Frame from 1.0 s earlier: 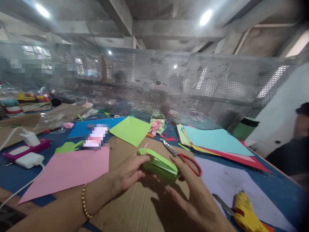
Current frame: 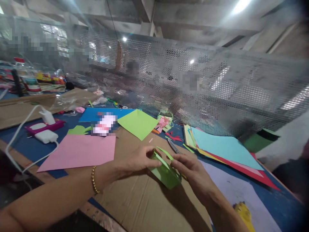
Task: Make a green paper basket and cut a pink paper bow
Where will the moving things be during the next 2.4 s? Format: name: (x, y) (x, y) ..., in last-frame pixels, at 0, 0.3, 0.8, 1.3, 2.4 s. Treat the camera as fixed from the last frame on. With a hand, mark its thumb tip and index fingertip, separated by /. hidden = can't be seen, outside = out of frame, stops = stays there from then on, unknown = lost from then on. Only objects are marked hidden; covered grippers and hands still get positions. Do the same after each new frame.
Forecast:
left hand: (163, 165)/(166, 159) (162, 168)/(161, 163) (165, 163)/(163, 162) (163, 163)/(165, 152) (162, 159)/(165, 156)
right hand: (171, 161)/(167, 161) (177, 163)/(178, 172) (175, 160)/(177, 171) (179, 158)/(175, 165) (181, 168)/(181, 174)

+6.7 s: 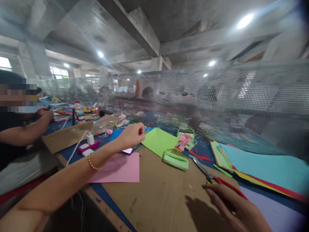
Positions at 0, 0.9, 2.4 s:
green leaf-shaped paper cutout: (115, 152) (174, 202) (176, 213)
left hand: (141, 134)/(142, 135) (165, 208)/(172, 198) outside/(170, 225)
right hand: (204, 194)/(202, 189) (233, 185)/(226, 185) (235, 187)/(234, 195)

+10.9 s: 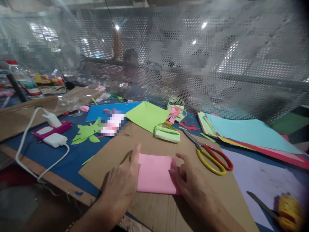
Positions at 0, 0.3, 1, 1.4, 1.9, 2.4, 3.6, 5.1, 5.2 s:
left hand: (133, 163)/(136, 146) (133, 164)/(137, 147) (129, 168)/(143, 158) (138, 165)/(144, 159) (151, 173)/(155, 160) (152, 173)/(155, 159) (152, 175)/(151, 159) (155, 179)/(152, 160) (155, 178)/(152, 160)
right hand: (174, 168)/(175, 156) (175, 166)/(175, 157) (175, 171)/(170, 164) (178, 173)/(175, 173) (158, 184)/(157, 162) (153, 192)/(165, 158) (152, 191)/(158, 163) (169, 195)/(160, 171) (160, 210)/(157, 179)

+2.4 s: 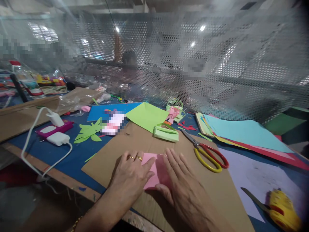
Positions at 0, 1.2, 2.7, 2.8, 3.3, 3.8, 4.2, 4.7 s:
pink paper sheet: (154, 171) (155, 170) (156, 169) (157, 168) (157, 168) (154, 168) (154, 167) (153, 163)
left hand: (152, 170)/(155, 158) (152, 173)/(152, 157) (155, 176)/(152, 159) (155, 175)/(152, 159) (156, 177)/(152, 158) (155, 221)/(148, 181) (146, 184)/(148, 185) (138, 174)/(141, 179)
right hand: (153, 187)/(164, 157) (153, 188)/(157, 161) (168, 191)/(159, 169) (160, 205)/(157, 176) (159, 224)/(159, 180) (161, 223)/(159, 180) (173, 192)/(156, 181) (175, 174)/(164, 170)

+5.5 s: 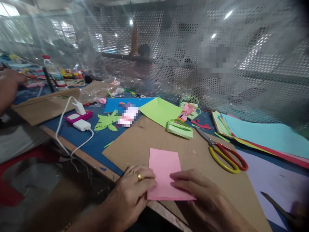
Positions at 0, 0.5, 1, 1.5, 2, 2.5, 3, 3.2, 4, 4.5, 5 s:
pink paper sheet: (167, 175) (166, 162) stops
left hand: (148, 186)/(159, 189) (153, 158)/(146, 166) (150, 154)/(153, 139) (150, 152)/(151, 144) (150, 153)/(150, 151) (153, 156)/(153, 150) (153, 157)/(153, 150) (153, 157)/(154, 150) (154, 157)/(155, 152) (159, 166)/(155, 154) (160, 165)/(162, 156)
right hand: (184, 191)/(173, 185) (178, 161)/(186, 178) (175, 157)/(180, 170) (174, 159)/(180, 170) (175, 160)/(178, 167) (174, 160)/(178, 167) (175, 160)/(178, 168) (175, 160)/(178, 167) (176, 159)/(178, 167) (175, 160)/(178, 167) (182, 157)/(184, 164)

